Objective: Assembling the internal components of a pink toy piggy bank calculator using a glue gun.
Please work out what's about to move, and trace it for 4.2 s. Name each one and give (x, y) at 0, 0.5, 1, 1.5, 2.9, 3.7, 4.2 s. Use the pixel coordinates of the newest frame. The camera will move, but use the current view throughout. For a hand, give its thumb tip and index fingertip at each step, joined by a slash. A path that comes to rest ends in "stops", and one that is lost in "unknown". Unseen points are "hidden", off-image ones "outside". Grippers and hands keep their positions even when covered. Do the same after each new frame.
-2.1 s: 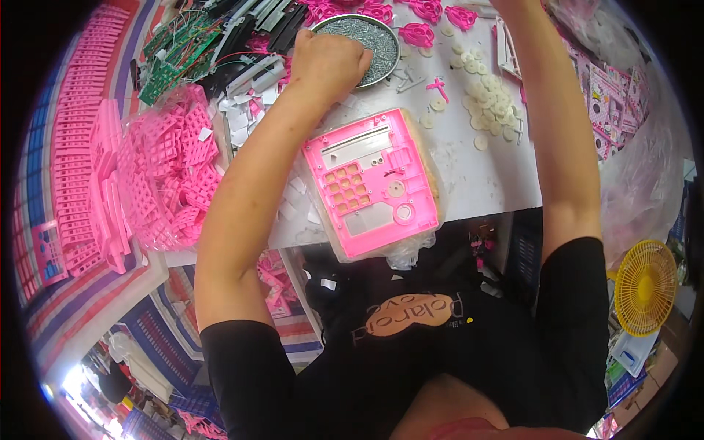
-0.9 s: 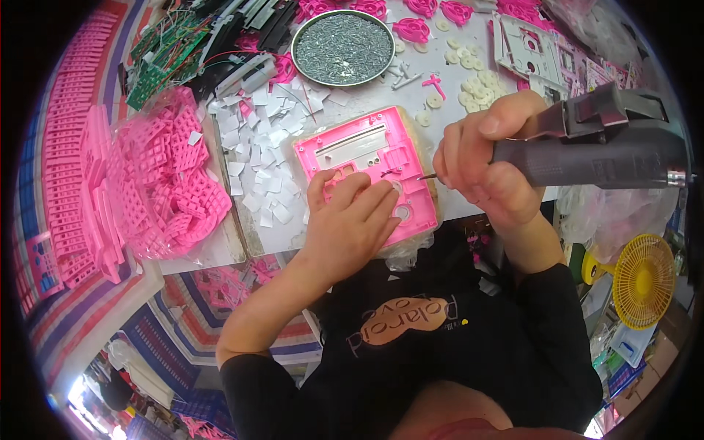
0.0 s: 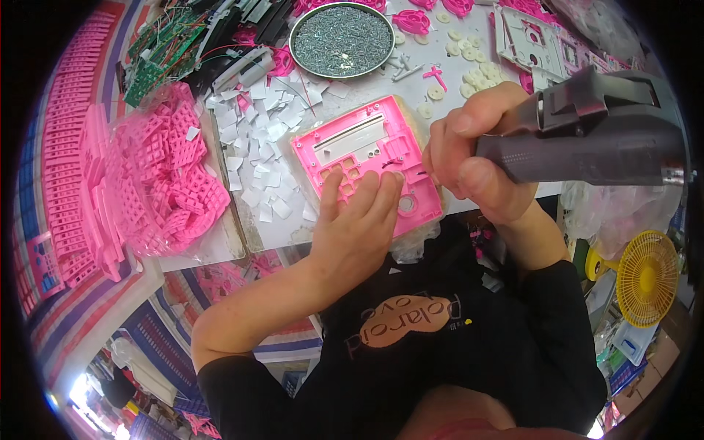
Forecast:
gray electric screwdriver: (583, 143) (536, 160) (599, 146) (615, 133) (553, 148) outside hidden
left hand: (381, 220)/(392, 184) (378, 219)/(392, 187) (379, 215)/(394, 182) (386, 184)/(390, 172) (381, 211)/(391, 188) (198, 151)/(186, 150) (215, 177)/(233, 166)
right hand: (462, 175)/(457, 113) (410, 180)/(417, 134) (443, 163)/(449, 116) (470, 151)/(470, 97) (401, 180)/(407, 137) (506, 18)/outside (379, 185)/(376, 157)

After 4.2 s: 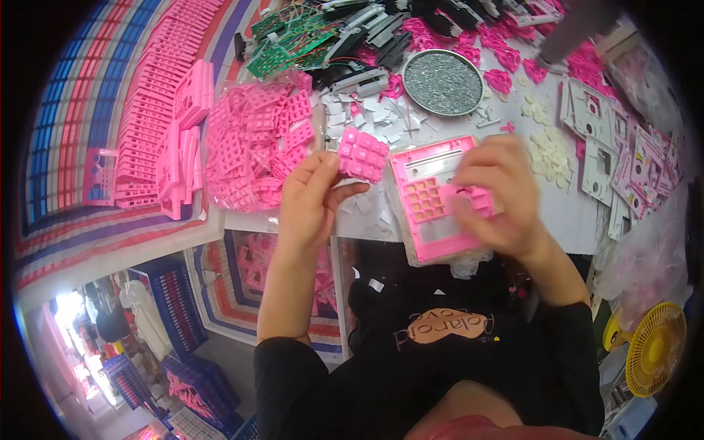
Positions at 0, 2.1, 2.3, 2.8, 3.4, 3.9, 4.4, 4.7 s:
pink keypad button grid: (362, 154) hidden hidden hidden (436, 206) stops
green and brown circuit board with wires: hidden (272, 32) (268, 29) (215, 50) (384, 191) (366, 194) (389, 222) (440, 294)
left hand: (328, 157)/(345, 155) (277, 51)/(255, 53) (272, 45)/(258, 48) (207, 54)/(203, 44) (380, 213)/(373, 185) (362, 205)/(369, 177) (393, 237)/(403, 222) (413, 294)/(432, 280)
right hand: (456, 199)/(463, 175) (432, 264)/(414, 205) (434, 260)/(414, 203) (435, 256)/(418, 210) (415, 173)/(402, 165) (446, 149)/(435, 152) (466, 198)/(453, 201) (554, 247)/(563, 207)

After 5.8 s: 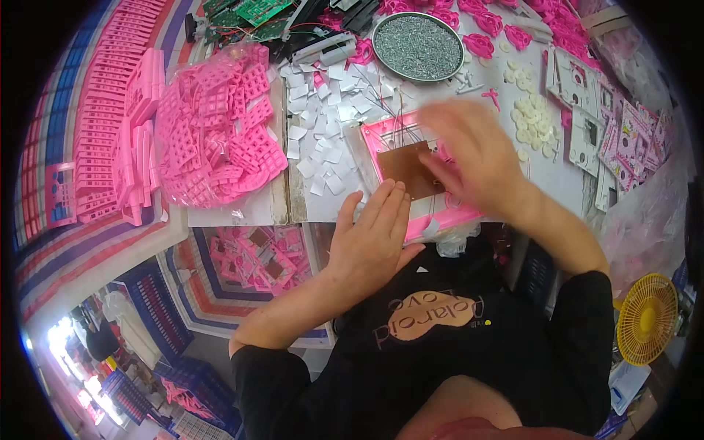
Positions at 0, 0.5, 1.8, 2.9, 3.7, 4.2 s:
gray electric screwdriver: hidden hidden hidden (553, 197) (549, 114) (620, 133)
left hand: (415, 245)/(403, 200) (405, 230)/(404, 201) (406, 210)/(405, 203) (420, 216)/(410, 191) (427, 232)/(426, 196) (429, 39)/(420, 37)
right hand: (430, 156)/(422, 122) (428, 222)/(414, 182) (542, 62)/(534, 47) (444, 215)/(448, 170) (453, 141)/(450, 103) (556, 132)/(550, 88)

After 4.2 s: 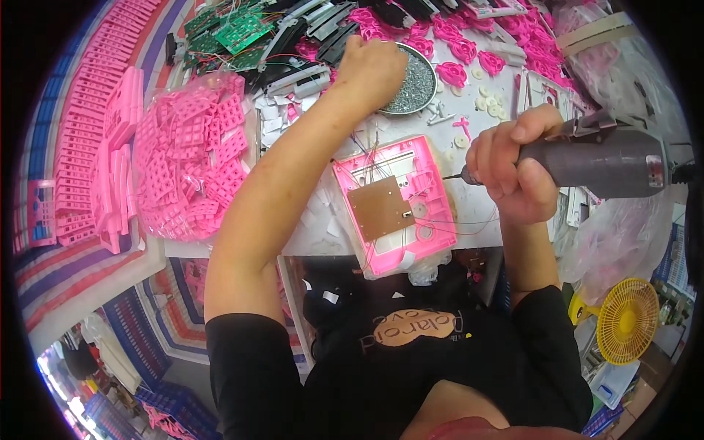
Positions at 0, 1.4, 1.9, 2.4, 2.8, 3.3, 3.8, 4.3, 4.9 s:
gray electric screwdriver: (590, 161) (548, 238) (507, 267) (529, 230) (483, 187) (497, 85) hidden hidden hidden
left hand: (400, 68)/(392, 66) (376, 232)/(371, 233) (372, 237)/(364, 238) (375, 238)/(367, 229) (383, 263)/(376, 260) (409, 272)/(406, 254) (383, 233)/(385, 232) (376, 241)/(373, 233) (376, 238)/(367, 231)
right hand: (523, 171)/(520, 127) (432, 269)/(437, 220) (389, 264)/(399, 251) (400, 277)/(401, 225) (343, 225)/(361, 199) (368, 165)/(364, 106) (398, 237)/(393, 219) (391, 230)/(388, 220) (397, 225)/(388, 212)

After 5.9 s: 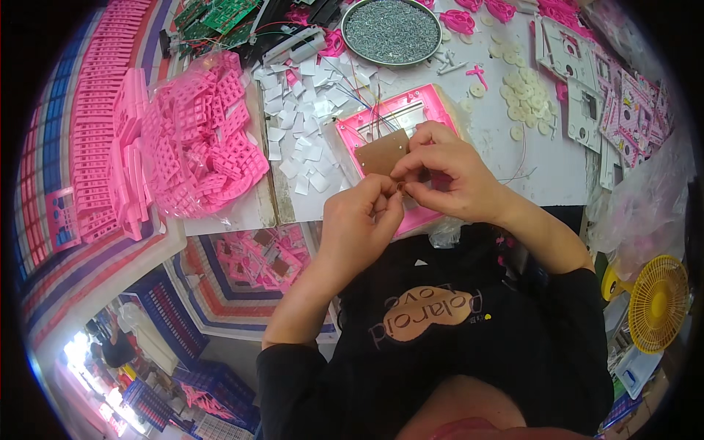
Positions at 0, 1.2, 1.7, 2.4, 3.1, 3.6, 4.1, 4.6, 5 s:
left hand: (396, 199)/(392, 195) (394, 199)/(395, 197) (391, 190)/(391, 188) (395, 204)/(398, 193) (367, 228)/(355, 213) (388, 172)/(390, 170) (401, 216)/(406, 202) (426, 228)/(433, 217) (422, 224)/(428, 216)
right hand: (414, 190)/(401, 174) (415, 191)/(410, 178) (419, 207)/(418, 196) (424, 219)/(415, 206) (420, 220)/(402, 201) (414, 232)/(392, 208) (432, 219)/(429, 185) (460, 222)/(466, 212) (456, 213)/(466, 201)

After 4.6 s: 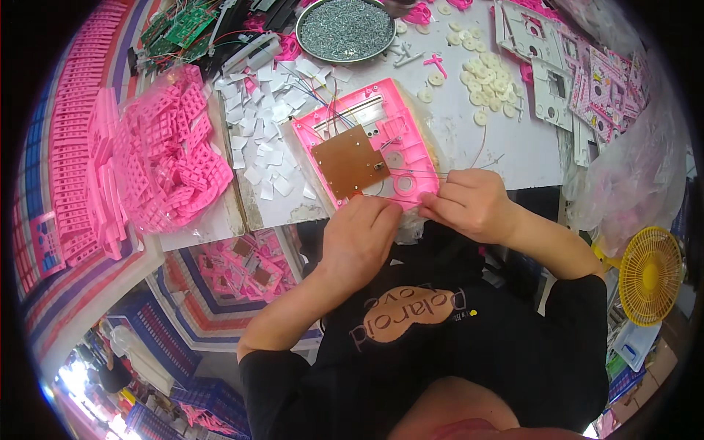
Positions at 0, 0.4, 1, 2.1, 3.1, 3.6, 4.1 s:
left hand: (393, 222)/(399, 210) (389, 218)/(394, 209) (395, 233)/(423, 197) (332, 116)/(320, 109) (349, 139)/(355, 133) (354, 133)/(351, 128) (370, 131)/(367, 126)
right hand: (428, 213)/(433, 202) (424, 204)/(432, 191) (445, 213)/(427, 186) (353, 126)/(359, 117) (382, 125)/(381, 120) (390, 162)/(395, 156) (395, 160)/(389, 149)

